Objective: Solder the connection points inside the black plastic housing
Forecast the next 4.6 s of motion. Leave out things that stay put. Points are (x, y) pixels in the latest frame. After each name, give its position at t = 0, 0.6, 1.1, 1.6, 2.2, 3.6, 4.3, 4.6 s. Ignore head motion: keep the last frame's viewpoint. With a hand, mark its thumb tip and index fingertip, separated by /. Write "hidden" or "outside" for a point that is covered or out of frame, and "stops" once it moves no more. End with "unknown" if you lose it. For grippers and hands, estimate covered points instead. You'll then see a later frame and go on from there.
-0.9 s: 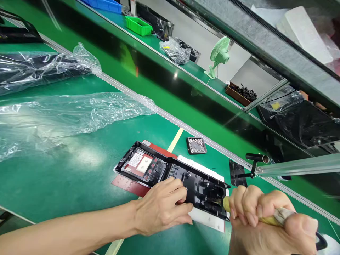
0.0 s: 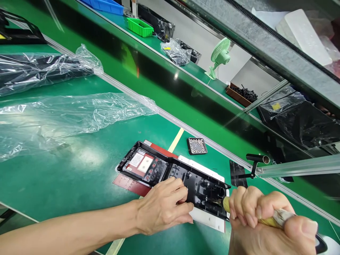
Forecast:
right hand: (303, 220)/(263, 220) (312, 223)/(263, 222) (304, 223)/(262, 223) (304, 220)/(263, 222) (306, 223)/(264, 224) (304, 225)/(262, 224) (306, 224)/(263, 224) (309, 227)/(263, 223)

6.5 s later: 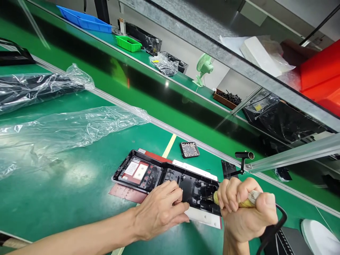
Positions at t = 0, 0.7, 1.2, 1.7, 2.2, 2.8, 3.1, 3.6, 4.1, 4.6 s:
soldering iron with yellow handle and black cord: (233, 200) (231, 200) (240, 190) (243, 202) (239, 202) (234, 199) stops
right hand: (263, 189)/(242, 204) (257, 188)/(245, 205) (267, 175)/(255, 192) (272, 188)/(262, 205) (273, 194)/(256, 209) (264, 187)/(250, 205) (265, 187)/(251, 205) (262, 187)/(250, 206) (259, 187)/(252, 203) (259, 186)/(252, 203)

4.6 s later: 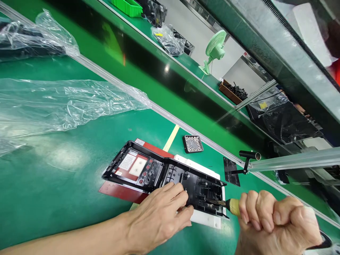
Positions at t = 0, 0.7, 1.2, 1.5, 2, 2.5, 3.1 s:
soldering iron with yellow handle and black cord: (255, 212) (255, 212) (255, 213) (255, 216) (254, 217) (266, 215) (253, 197)
right hand: (292, 205)/(281, 225) (294, 204)/(282, 223) (297, 206)/(282, 225) (303, 219)/(281, 234) (284, 212)/(270, 224) outside/(300, 234) (284, 189)/(275, 206)

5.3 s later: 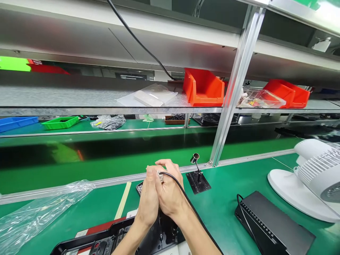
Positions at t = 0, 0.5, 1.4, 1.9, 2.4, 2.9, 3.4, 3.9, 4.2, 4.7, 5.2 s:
right hand: (152, 170)/(146, 173) (151, 171)/(146, 173) (150, 174)/(139, 178) (153, 169)/(148, 186) (158, 167)/(156, 185) (152, 169)/(151, 186) stops

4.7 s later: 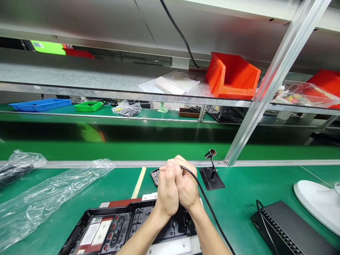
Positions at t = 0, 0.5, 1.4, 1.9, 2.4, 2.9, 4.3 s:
right hand: (173, 161)/(167, 177) (173, 161)/(168, 177) (174, 161)/(162, 173) (174, 162)/(161, 172) (172, 162)/(160, 171) stops

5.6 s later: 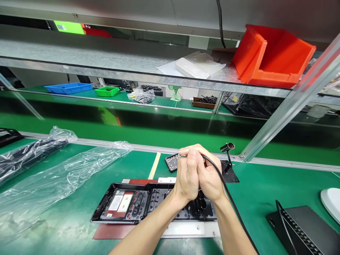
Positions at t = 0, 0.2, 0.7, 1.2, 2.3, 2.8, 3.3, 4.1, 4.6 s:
left hand: (193, 149)/(199, 170) (195, 148)/(201, 166) (195, 150)/(202, 164) (200, 150)/(203, 166) (195, 150)/(202, 163) (195, 152)/(203, 159) (196, 152)/(205, 159) (193, 152)/(200, 167) (193, 153)/(199, 166)
right hand: (193, 151)/(182, 153) (199, 150)/(185, 161) (200, 150)/(184, 159) (203, 151)/(187, 159) (199, 150)/(184, 159) (199, 150)/(186, 161) (201, 151)/(185, 159) (200, 152)/(186, 164) (200, 151)/(185, 161)

